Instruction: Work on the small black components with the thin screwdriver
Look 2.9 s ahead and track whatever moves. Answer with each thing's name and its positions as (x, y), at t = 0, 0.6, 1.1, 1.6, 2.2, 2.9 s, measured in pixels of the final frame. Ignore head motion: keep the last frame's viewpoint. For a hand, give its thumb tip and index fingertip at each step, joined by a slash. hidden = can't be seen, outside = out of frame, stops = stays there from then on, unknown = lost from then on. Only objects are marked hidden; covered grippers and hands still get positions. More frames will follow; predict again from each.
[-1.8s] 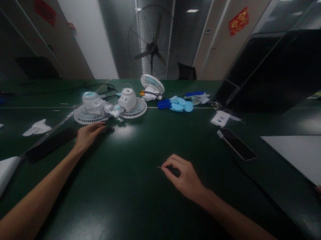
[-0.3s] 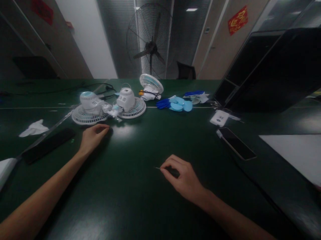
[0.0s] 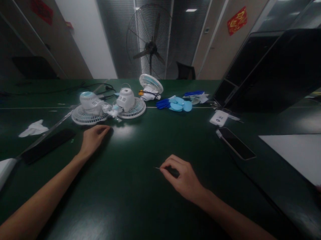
small black component: (110, 130) (124, 137) (152, 166) (155, 171) (153, 166) (152, 169)
left hand: (109, 130)/(109, 128) (123, 138)/(124, 137) (150, 169)/(157, 159) (154, 176)/(160, 162) (150, 171)/(158, 159) (153, 175)/(161, 162)

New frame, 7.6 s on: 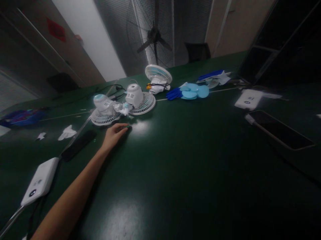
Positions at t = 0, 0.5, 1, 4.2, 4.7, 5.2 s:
thin screwdriver: hidden hidden (188, 136) hidden hidden (155, 225)
small black component: (129, 127) (130, 128) (133, 132) (124, 128) (123, 128) (140, 138)
left hand: (128, 129)/(128, 126) (128, 128)/(128, 126) (134, 132)/(133, 132) (120, 129)/(120, 126) (122, 130)/(120, 126) (138, 139)/(139, 138)

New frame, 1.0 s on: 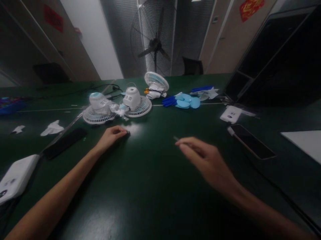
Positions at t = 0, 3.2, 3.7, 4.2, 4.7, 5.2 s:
thin screwdriver: (181, 141) hidden hidden (149, 218) (175, 176) (175, 175)
small black component: (127, 133) (118, 129) (117, 129) (134, 140) (157, 170) (157, 170)
left hand: (129, 133)/(127, 134) (114, 130)/(114, 127) (116, 130)/(114, 127) (133, 141)/(133, 140) (158, 174)/(159, 170) (158, 176)/(160, 171)

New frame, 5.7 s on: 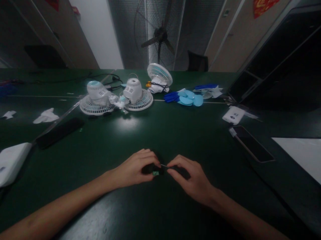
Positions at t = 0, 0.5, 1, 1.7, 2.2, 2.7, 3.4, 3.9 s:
small black component: (157, 171) (158, 169) (111, 123) hidden hidden hidden hidden hidden
small black component: hidden hidden hidden hidden (110, 122) (109, 122) (156, 164) (157, 168)
left hand: (155, 176)/(160, 170) (157, 175)/(159, 171) (109, 125)/(112, 121) (107, 121)/(106, 117) (109, 122)/(110, 120) (108, 123)/(109, 120) (155, 168)/(159, 165) (156, 173)/(160, 170)
right hand: (170, 170)/(168, 170) (174, 166)/(172, 166) (175, 166)/(172, 167) (174, 166)/(172, 166) (175, 166)/(172, 166) (175, 166)/(172, 166) (174, 171)/(172, 173) (172, 173)/(169, 174)

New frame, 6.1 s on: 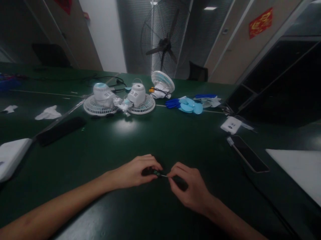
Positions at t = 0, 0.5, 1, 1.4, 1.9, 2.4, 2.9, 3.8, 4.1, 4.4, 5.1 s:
small black component: (156, 173) (155, 173) (157, 173) (155, 165) (106, 122) hidden hidden hidden hidden hidden hidden
small black component: hidden hidden hidden hidden hidden hidden (114, 124) (158, 168) (158, 170) (160, 171) (160, 169)
left hand: (157, 179)/(163, 174) (157, 181)/(161, 177) (158, 180)/(166, 175) (149, 166)/(158, 163) (106, 123)/(102, 120) unknown
right hand: (172, 179)/(169, 181) (169, 179)/(165, 179) (170, 178)/(166, 177) (173, 179)/(169, 180) (174, 178)/(170, 180) (174, 177)/(171, 179) (173, 176)/(170, 178) (173, 176)/(169, 177) (171, 176)/(167, 177) (173, 176)/(169, 177) (169, 174)/(165, 173)

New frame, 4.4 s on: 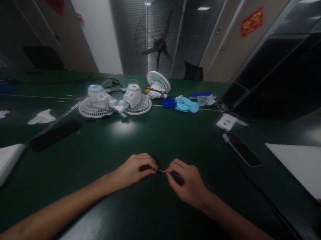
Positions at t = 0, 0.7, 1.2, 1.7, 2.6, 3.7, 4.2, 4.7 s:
thin screwdriver: (171, 174) (169, 171) (175, 166) (175, 167) (175, 168) (174, 168) (171, 174) (167, 179)
small black component: (156, 170) (157, 169) (140, 144) (101, 124) hidden hidden hidden hidden
small black component: hidden hidden hidden hidden hidden (127, 142) (153, 169) (155, 172)
left hand: (156, 174)/(158, 172) (156, 172)/(160, 170) (137, 147)/(141, 144) (100, 128)/(100, 124) (102, 133)/(101, 126) (125, 145)/(127, 141) (152, 176)/(160, 159) (154, 178)/(163, 159)
right hand: (170, 174)/(166, 175) (166, 172)/(162, 172) (172, 167)/(169, 168) (172, 167)/(168, 169) (172, 168)/(169, 169) (171, 168)/(168, 170) (169, 175)/(165, 177) (165, 179)/(160, 179)

